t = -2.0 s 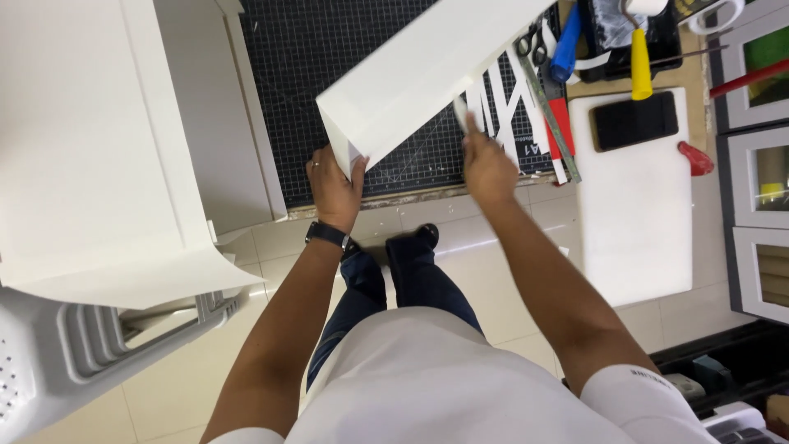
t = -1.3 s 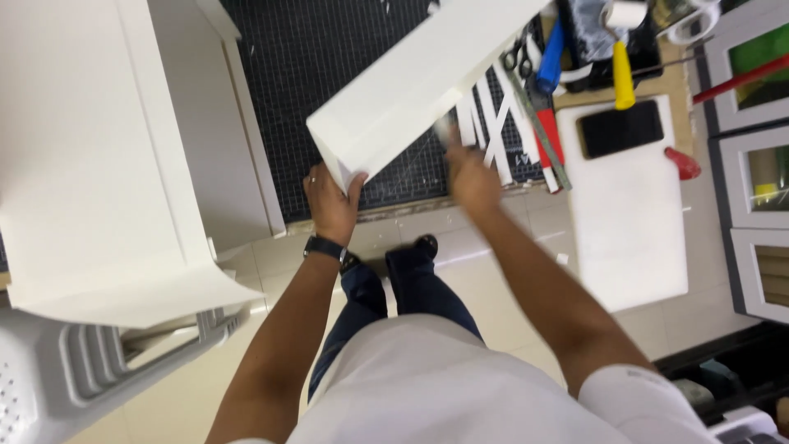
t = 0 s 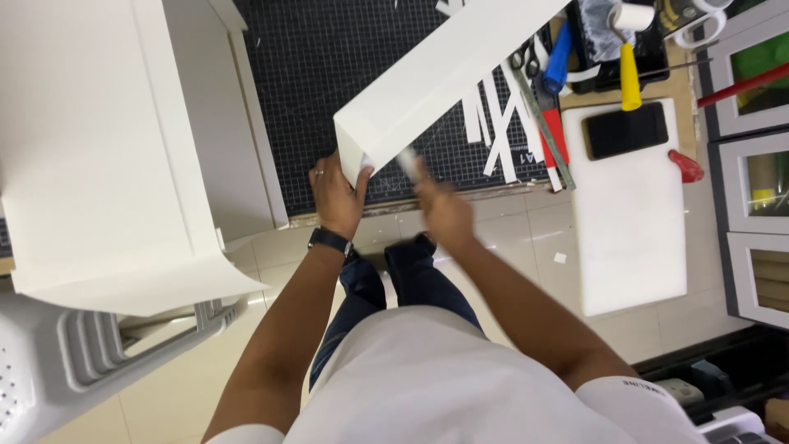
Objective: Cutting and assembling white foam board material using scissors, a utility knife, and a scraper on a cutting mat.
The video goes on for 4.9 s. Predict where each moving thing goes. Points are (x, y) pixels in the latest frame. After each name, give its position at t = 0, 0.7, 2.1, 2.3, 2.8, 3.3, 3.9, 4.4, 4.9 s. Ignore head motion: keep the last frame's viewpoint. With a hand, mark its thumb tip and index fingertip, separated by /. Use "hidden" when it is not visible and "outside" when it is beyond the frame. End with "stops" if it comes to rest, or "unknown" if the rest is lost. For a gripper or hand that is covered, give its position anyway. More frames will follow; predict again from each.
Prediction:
white foam board tray: (444, 74) (419, 89) (408, 100) (406, 102) (407, 103) (410, 103) (411, 95) (410, 103) (412, 93)
white bone folder scraper: (414, 171) (383, 211) (382, 199) (380, 196) (414, 166) (389, 193) (379, 207) (419, 168) (391, 196)
left hand: (370, 168)/(347, 154) (370, 154)/(349, 126) (369, 149)/(350, 126) (369, 150)/(348, 124) (369, 149)/(348, 122) (367, 149)/(347, 122) (365, 149)/(336, 119) stops
right hand: (421, 183)/(420, 156) (395, 216)/(387, 188) (392, 214)/(375, 192) (390, 212)/(373, 190) (414, 191)/(408, 160) (401, 204)/(396, 176) (390, 219)/(383, 197) (417, 192)/(414, 166) (404, 204)/(401, 182)

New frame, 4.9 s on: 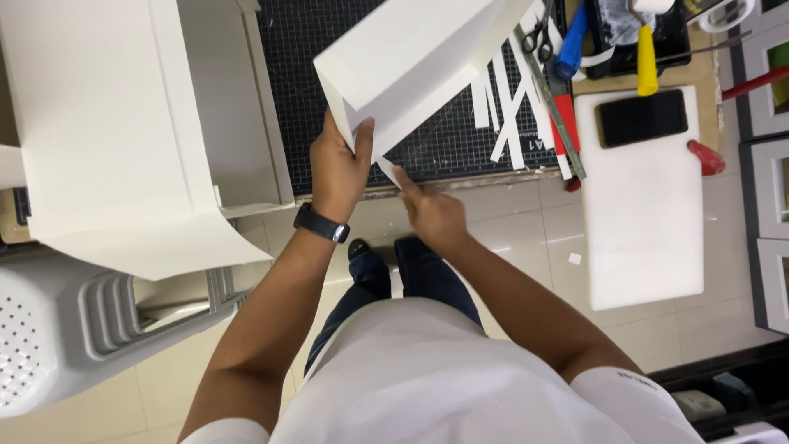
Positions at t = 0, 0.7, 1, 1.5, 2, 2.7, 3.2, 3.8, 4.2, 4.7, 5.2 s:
white foam board tray: (415, 67) (420, 64) (418, 58) (422, 57) (421, 64) (410, 64) (417, 67) (391, 70) stops
white bone folder scraper: (394, 176) (481, 108) (511, 112) (472, 120) (427, 144) (457, 120) (466, 114) (453, 173) (496, 141) (541, 101) (537, 105)
left hand: (366, 123)/(344, 96) (365, 122)/(344, 95) (364, 123)/(348, 100) (364, 126)/(351, 109) (365, 123)/(344, 98) (364, 123)/(342, 97) (365, 125)/(342, 98) (367, 122)/(317, 109) (399, 139)/(396, 102) (399, 140)/(395, 102) (391, 135)/(395, 101)
right hand: (408, 185)/(406, 162) (484, 120)/(490, 99) (504, 132)/(515, 109) (480, 150)/(480, 132) (434, 164)/(432, 152) (457, 138)/(458, 116) (463, 133)/(458, 130) (467, 192)/(453, 169) (498, 151)/(487, 130) (535, 114)/(534, 98) (545, 106)/(543, 88)

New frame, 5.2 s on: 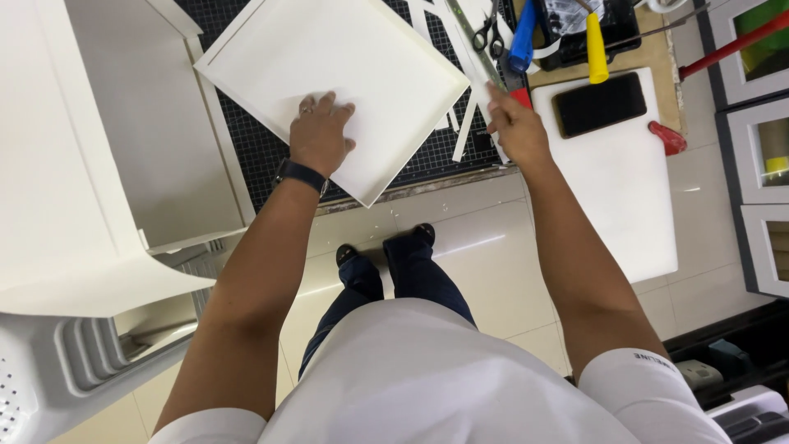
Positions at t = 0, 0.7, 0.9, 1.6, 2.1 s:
white bone folder scraper: (489, 99) (387, 222) (404, 198) (390, 237) (463, 219)
left hand: (350, 142)/(350, 107) (321, 128)/(351, 106) (320, 129)/(351, 106) (370, 164)/(371, 143) (372, 203)/(371, 201)
right hand: (497, 100)/(495, 81) (407, 227)/(397, 200) (415, 215)/(407, 189) (402, 252)/(391, 234) (462, 209)/(449, 197)

